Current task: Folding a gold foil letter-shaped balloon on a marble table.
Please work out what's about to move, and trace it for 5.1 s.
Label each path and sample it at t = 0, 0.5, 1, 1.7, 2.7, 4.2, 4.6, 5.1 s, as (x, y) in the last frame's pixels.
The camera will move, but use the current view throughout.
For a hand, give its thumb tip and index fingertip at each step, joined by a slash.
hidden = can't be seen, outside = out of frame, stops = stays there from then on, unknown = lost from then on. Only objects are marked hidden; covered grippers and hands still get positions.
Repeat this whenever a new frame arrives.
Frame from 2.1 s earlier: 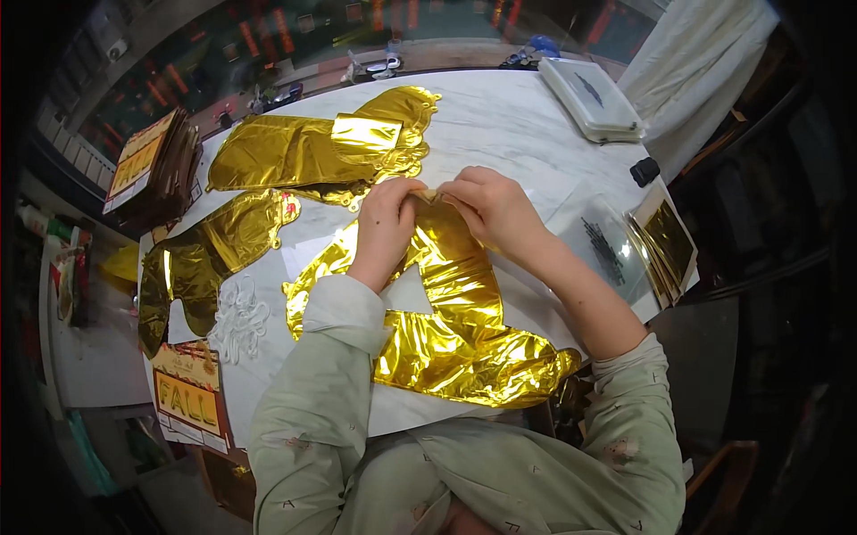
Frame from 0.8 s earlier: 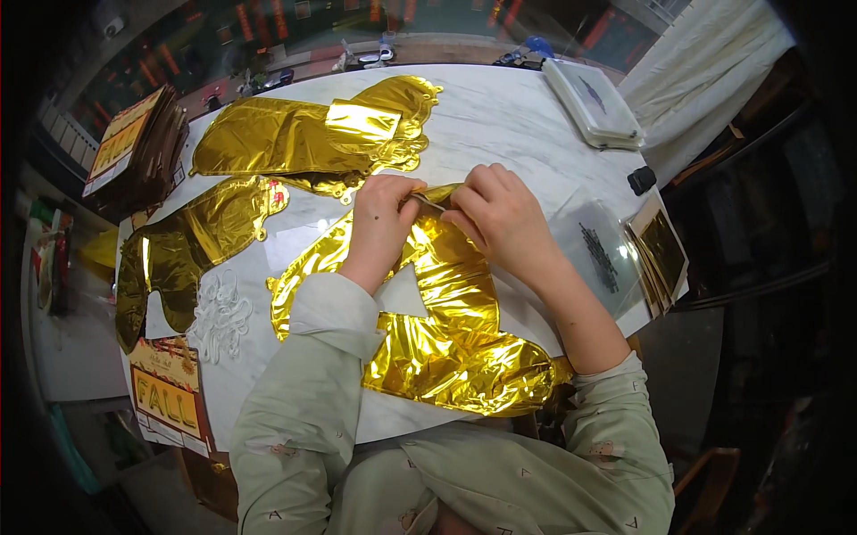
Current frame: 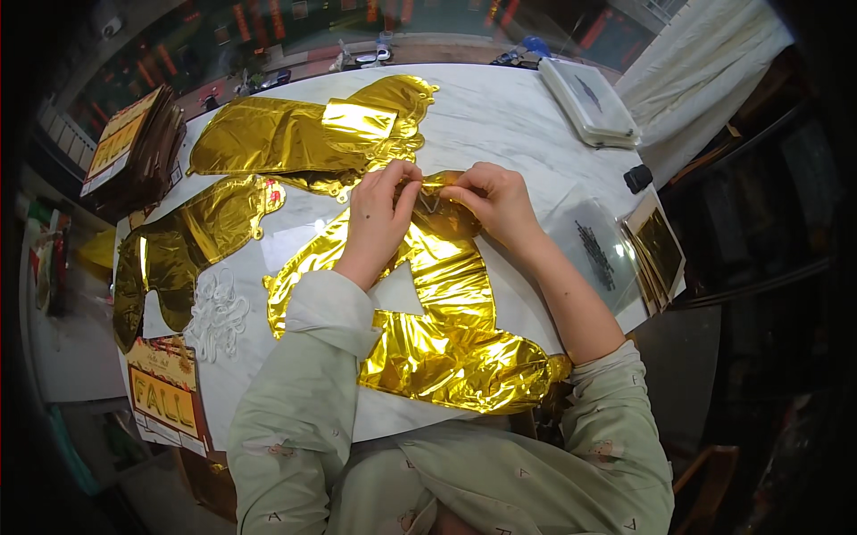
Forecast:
left hand: (419, 184)/(413, 179) (417, 194)/(410, 171) (417, 203)/(422, 172) (418, 196)/(420, 178) (434, 194)/(415, 186) (425, 189)/(407, 195) (415, 178)/(401, 197) (416, 180)/(403, 194)
right hand: (449, 194)/(458, 189) (447, 187)/(452, 190) (464, 189)/(454, 174) (490, 204)/(476, 193) (484, 195)/(491, 182) (462, 211)/(469, 189) (461, 250)/(456, 220) (467, 230)/(459, 221)

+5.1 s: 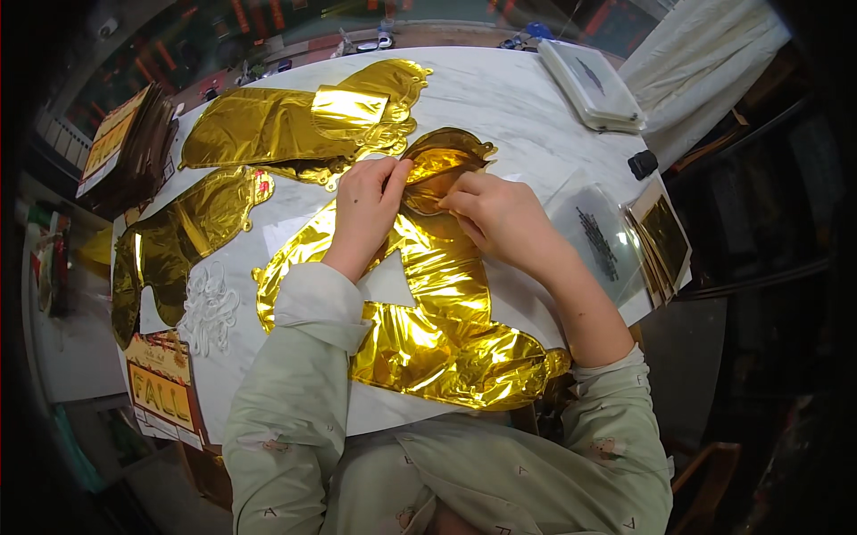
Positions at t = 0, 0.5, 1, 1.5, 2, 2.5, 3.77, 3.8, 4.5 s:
left hand: (407, 166)/(394, 181) (420, 170)/(397, 178) (415, 167)/(395, 176) (398, 177)/(404, 175) (409, 182)/(407, 176) (390, 181)/(402, 188) (417, 184)/(401, 171) (416, 181)/(401, 171) (405, 168)/(395, 179)
right hand: (460, 218)/(451, 208) (451, 187)/(458, 180) (460, 214)/(448, 200) (427, 190)/(443, 187) (447, 198)/(447, 178) (452, 207)/(450, 201) (454, 171)/(447, 160) (454, 173)/(445, 161) (438, 226)/(444, 210)

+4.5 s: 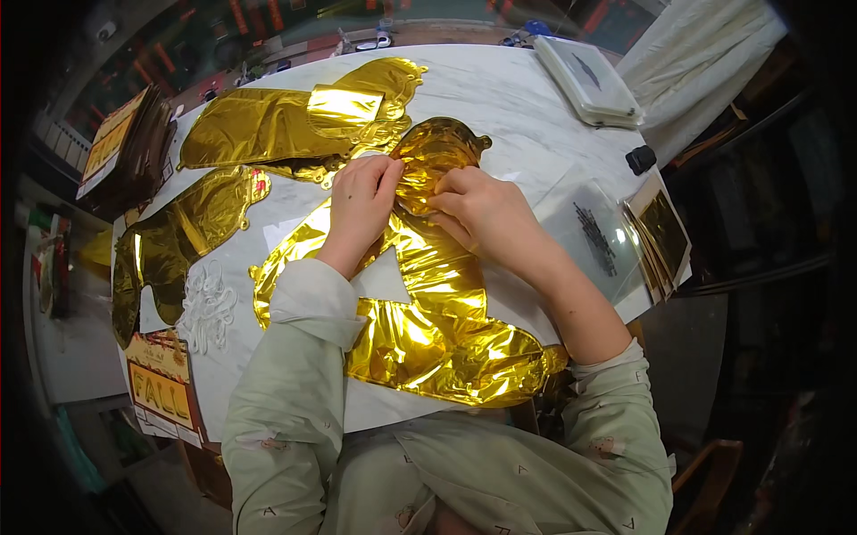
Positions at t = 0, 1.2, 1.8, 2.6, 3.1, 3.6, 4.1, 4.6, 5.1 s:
left hand: (400, 165)/(391, 176) (402, 164)/(395, 174) (396, 165)/(394, 169) (397, 181)/(394, 170) (408, 168)/(395, 174) (400, 162)/(388, 178) (404, 177)/(392, 166) (392, 184)/(391, 173) (397, 180)/(392, 168)
right hand: (433, 223)/(439, 206) (424, 205)/(428, 201) (420, 197)/(425, 189) (447, 166)/(439, 148) (444, 240)/(441, 215) (451, 226)/(443, 196) (464, 171)/(474, 147) (466, 167)/(468, 142) (457, 160)/(463, 145)

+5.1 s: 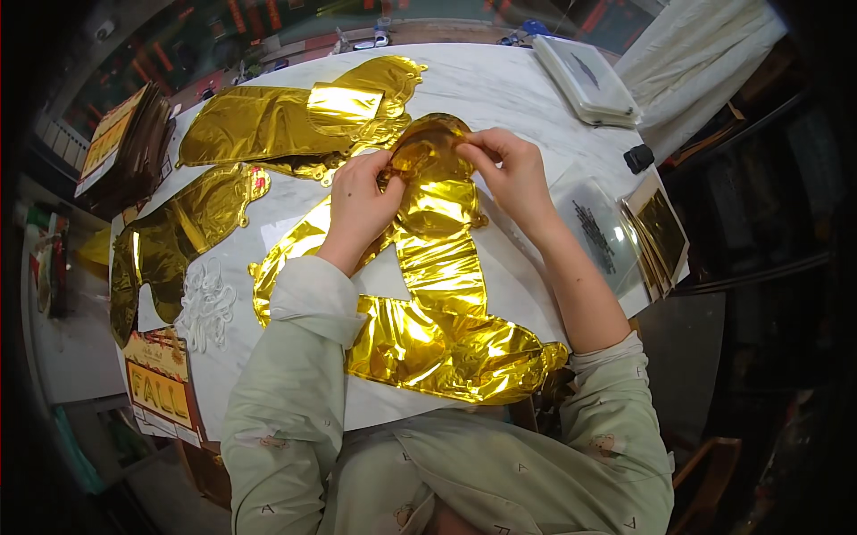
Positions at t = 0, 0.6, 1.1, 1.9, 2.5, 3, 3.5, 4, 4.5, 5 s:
left hand: (395, 178)/(390, 166) (387, 166)/(397, 166) (408, 189)/(401, 173) (408, 196)/(404, 169) (402, 177)/(398, 166) stops
right hand: (455, 158)/(460, 143) (444, 204)/(454, 190) (430, 183)/(452, 187) (446, 211)/(453, 189) (423, 197)/(445, 185) (433, 180)/(438, 172) (435, 201)/(423, 178) (434, 201)/(433, 185) (446, 203)/(447, 185) (451, 190)/(457, 177)

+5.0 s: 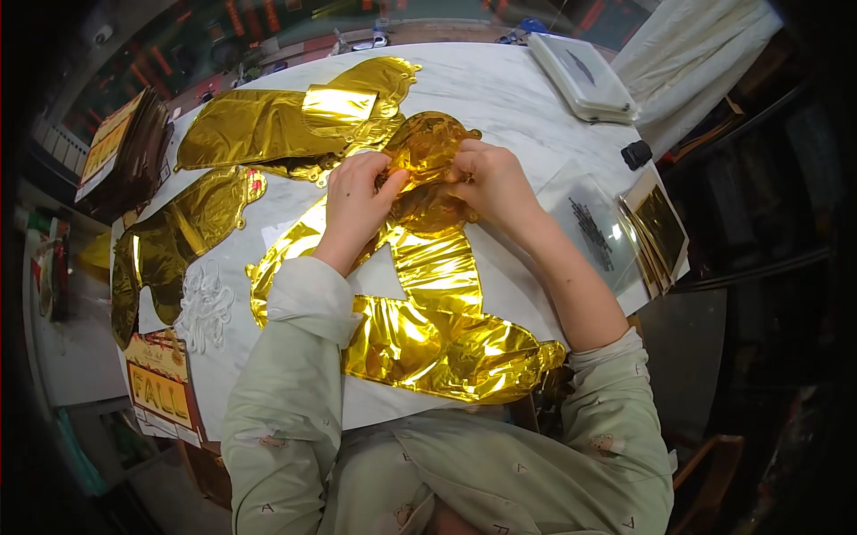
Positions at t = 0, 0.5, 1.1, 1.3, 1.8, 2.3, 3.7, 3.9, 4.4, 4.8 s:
left hand: (402, 173)/(386, 173) (399, 170)/(387, 167) (392, 163)/(386, 168) (394, 164)/(386, 168) (395, 166)/(386, 167) (396, 170)/(386, 168) (402, 159)/(388, 169) (410, 174)/(386, 170) (404, 175)/(387, 160) (392, 157)/(386, 163)
right hand: (447, 190)/(453, 176) (446, 176)/(456, 169) (450, 174)/(455, 164) (457, 183)/(454, 176) (436, 193)/(431, 178) (425, 194)/(440, 189) (442, 178)/(445, 176) (447, 178)/(448, 173) (454, 149)/(472, 149) (451, 226)/(451, 201)

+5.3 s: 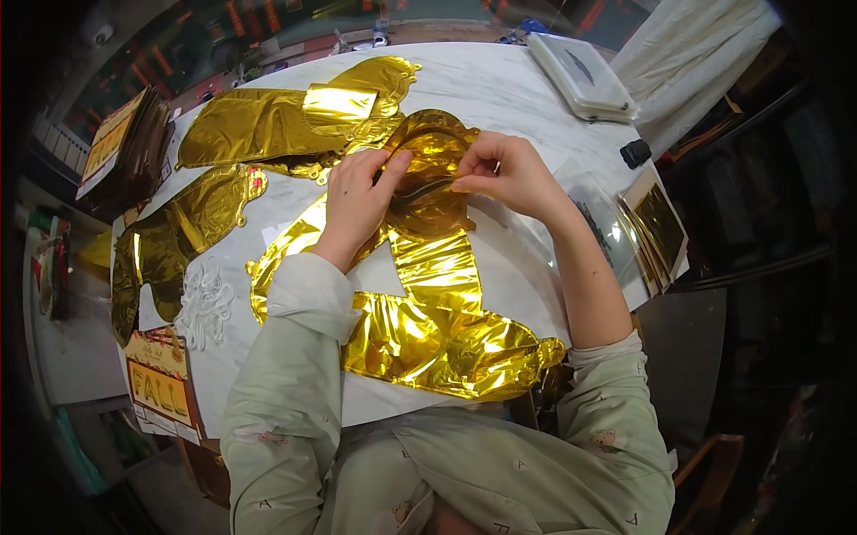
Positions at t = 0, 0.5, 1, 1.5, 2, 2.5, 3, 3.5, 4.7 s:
left hand: (406, 158)/(391, 166) (411, 170)/(389, 163) (401, 157)/(387, 168) (414, 185)/(385, 159) (410, 192)/(387, 158) (407, 180)/(384, 159) (400, 158)/(390, 169) stops
right hand: (455, 185)/(467, 179) (444, 167)/(457, 158) (438, 199)/(443, 191) (428, 183)/(444, 188) (432, 175)/(441, 181) (435, 180)/(437, 175) (454, 173)/(460, 167) (442, 172)/(447, 146) (424, 175)/(439, 172)

